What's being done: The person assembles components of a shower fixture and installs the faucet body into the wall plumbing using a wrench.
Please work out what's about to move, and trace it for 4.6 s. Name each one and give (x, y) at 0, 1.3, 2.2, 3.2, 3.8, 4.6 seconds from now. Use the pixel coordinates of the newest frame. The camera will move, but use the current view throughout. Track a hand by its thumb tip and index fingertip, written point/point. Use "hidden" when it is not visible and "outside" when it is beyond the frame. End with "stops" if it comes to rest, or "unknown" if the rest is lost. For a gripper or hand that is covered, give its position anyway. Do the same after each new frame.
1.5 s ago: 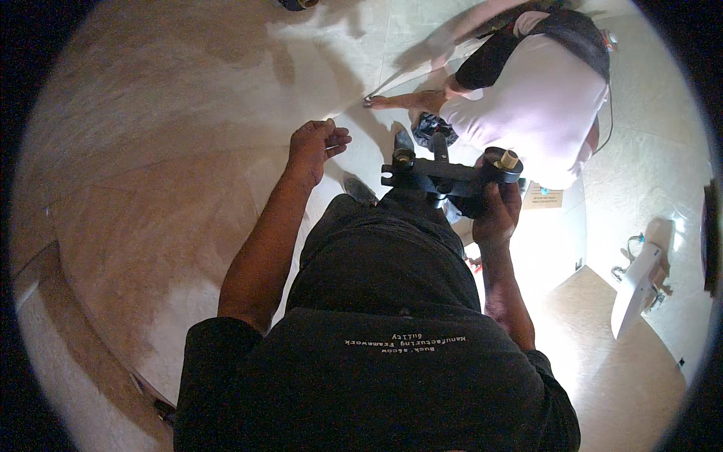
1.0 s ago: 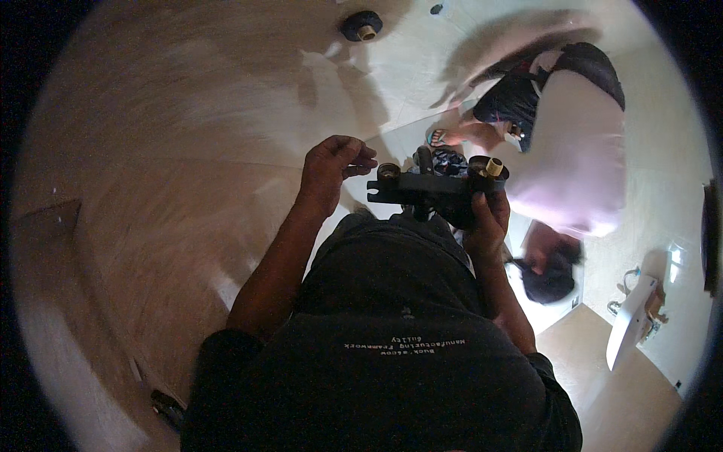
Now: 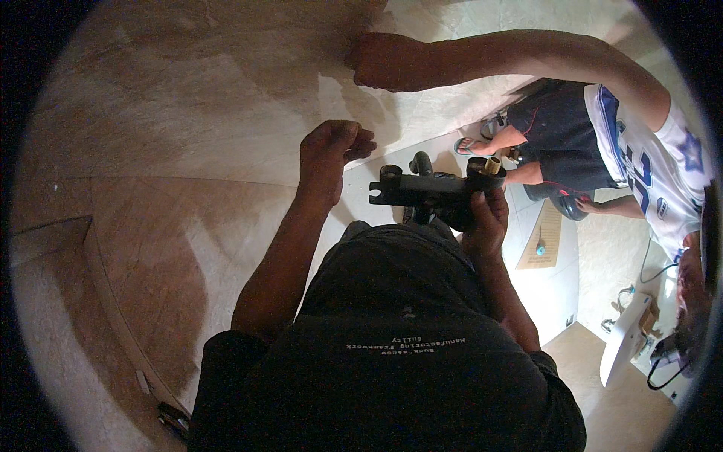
black shower faucet body: (432, 192) (435, 185) (438, 161) (432, 156) (429, 157) (424, 152)
left hand: (352, 125)/(358, 129) (356, 108)/(358, 109) (361, 107)/(348, 107) (366, 154)/(384, 149) (386, 163)/(383, 153) (386, 157)/(386, 152)
right hand: (478, 192)/(472, 171) (484, 183)/(478, 159) (483, 152)/(474, 134) (468, 134)/(459, 132) (466, 133)/(456, 136) (463, 126)/(451, 132)

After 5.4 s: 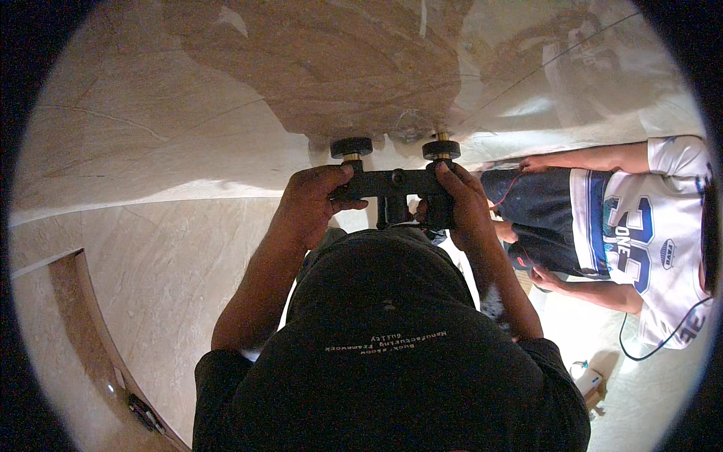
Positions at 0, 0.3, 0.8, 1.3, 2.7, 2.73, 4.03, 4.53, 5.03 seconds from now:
left hand: (345, 168)/(356, 175) (351, 173)/(357, 175) (345, 168)/(357, 175) (349, 182)/(355, 181) (346, 170)/(360, 171) (345, 171)/(359, 171) (343, 175)/(357, 176) (350, 175)/(360, 180) (339, 176)/(364, 173)

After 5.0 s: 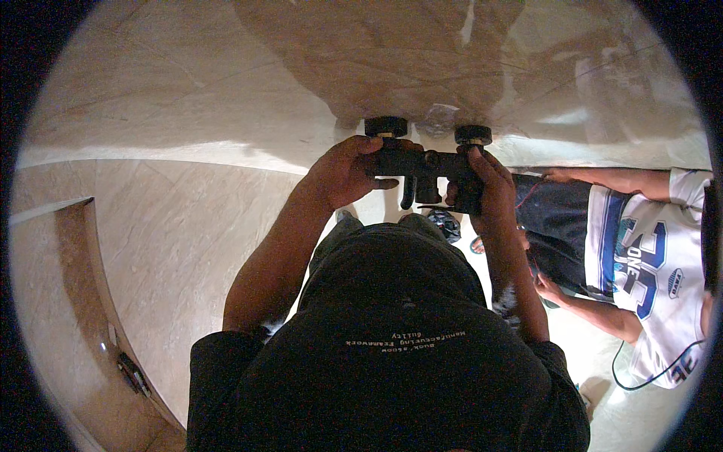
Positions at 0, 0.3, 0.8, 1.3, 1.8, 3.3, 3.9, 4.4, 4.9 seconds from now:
black shower faucet body: (427, 165) (426, 168) (428, 166) (420, 168) (409, 163) (413, 162) (401, 147) (401, 147) (406, 143)
left hand: (375, 136)/(399, 139) (388, 139)/(392, 144) (387, 136)/(397, 149) (384, 187)/(385, 146) (364, 150)/(378, 143) (386, 166)/(389, 160) (321, 222)/(322, 227) (344, 228)/(344, 230) (350, 171)/(335, 141)
right hand: (473, 151)/(460, 153) (474, 151)/(460, 154) (475, 152)/(462, 157) (463, 156)/(450, 165) (456, 149)/(442, 154) (477, 162)/(449, 166) (475, 240)/(467, 235) (411, 243)/(408, 238) (470, 194)/(441, 159)

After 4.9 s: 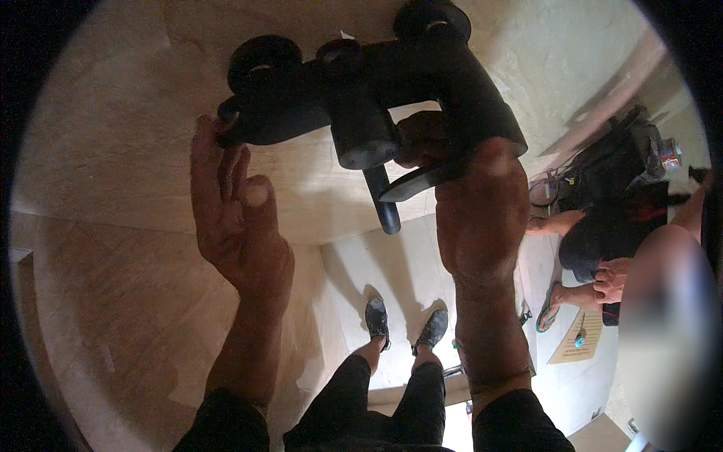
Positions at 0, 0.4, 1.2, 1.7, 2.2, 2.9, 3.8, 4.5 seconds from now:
black shower faucet body: (359, 88) (361, 86) (393, 105) (406, 110) (382, 118) (387, 121) (388, 120) (378, 122)
left hand: (235, 175)/(208, 127) (256, 139)/(227, 116) (246, 104)/(307, 104) (289, 89)/(333, 92) (279, 100)/(323, 109) (261, 97)/(318, 112) (286, 92)/(329, 114) (266, 95)/(322, 119)
right hand: (545, 152)/(451, 101) (510, 149)/(461, 103) (511, 150)/(473, 130) (539, 134)/(495, 134) (489, 79)/(447, 101) (467, 82)/(444, 106) (461, 83)/(445, 94) (463, 70)/(440, 94)

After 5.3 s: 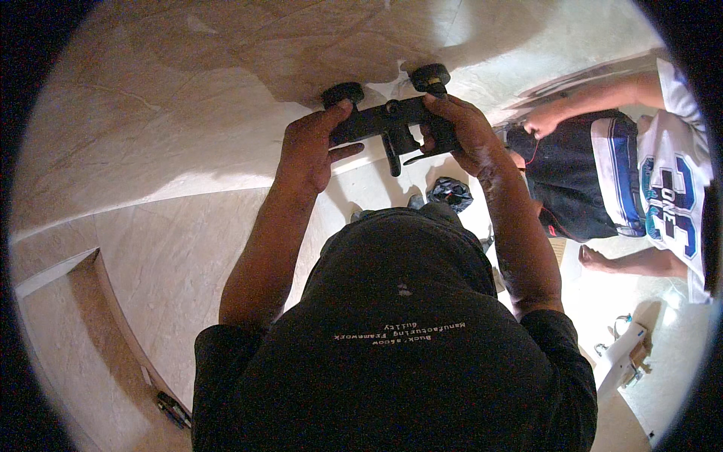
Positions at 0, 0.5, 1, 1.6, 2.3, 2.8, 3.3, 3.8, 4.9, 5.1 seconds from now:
black shower faucet body: (392, 118) (381, 137) (376, 148) (372, 150) (378, 152) stops
left hand: (345, 103)/(350, 108) (328, 126)/(339, 128) (322, 138)/(332, 145) (310, 141)/(329, 149) (324, 140)/(336, 155) (316, 140)/(335, 140) (336, 140)/(337, 156) (331, 139)/(336, 163) (326, 136)/(341, 142) (341, 134)/(340, 154)
right hand: (433, 95)/(424, 107) (423, 114)/(415, 127) (412, 134)/(409, 132) (408, 136)/(404, 137) (415, 135)/(413, 137) stops

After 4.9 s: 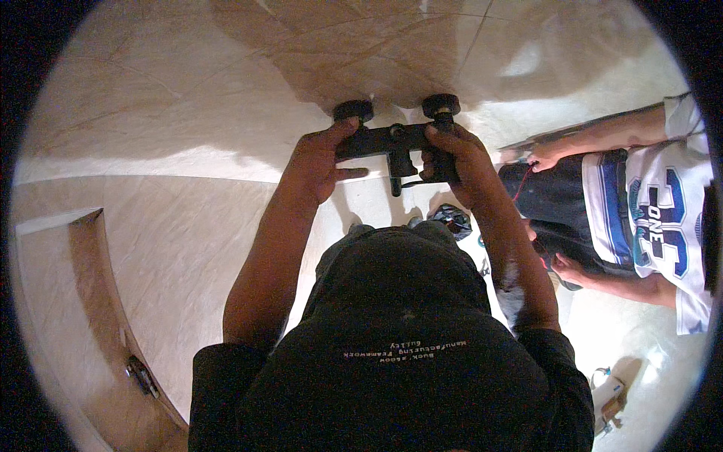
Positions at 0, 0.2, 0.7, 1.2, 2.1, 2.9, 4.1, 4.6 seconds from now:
black shower faucet body: (398, 139) (395, 138) (396, 140) (400, 138) (430, 89) stops
left hand: (354, 116)/(363, 128) (366, 118)/(361, 139) (357, 119)/(368, 137) (356, 115)/(370, 129) (348, 245)/(343, 242) (404, 141)/(404, 140) (335, 315)/(337, 299) (348, 104)/(368, 115)
right hand: (431, 130)/(428, 132) (429, 130)/(425, 131) (438, 127)/(428, 131) (437, 123)/(430, 132) (396, 275)/(409, 269) (477, 144)/(471, 141) (378, 300)/(388, 294) (490, 134)/(491, 133)

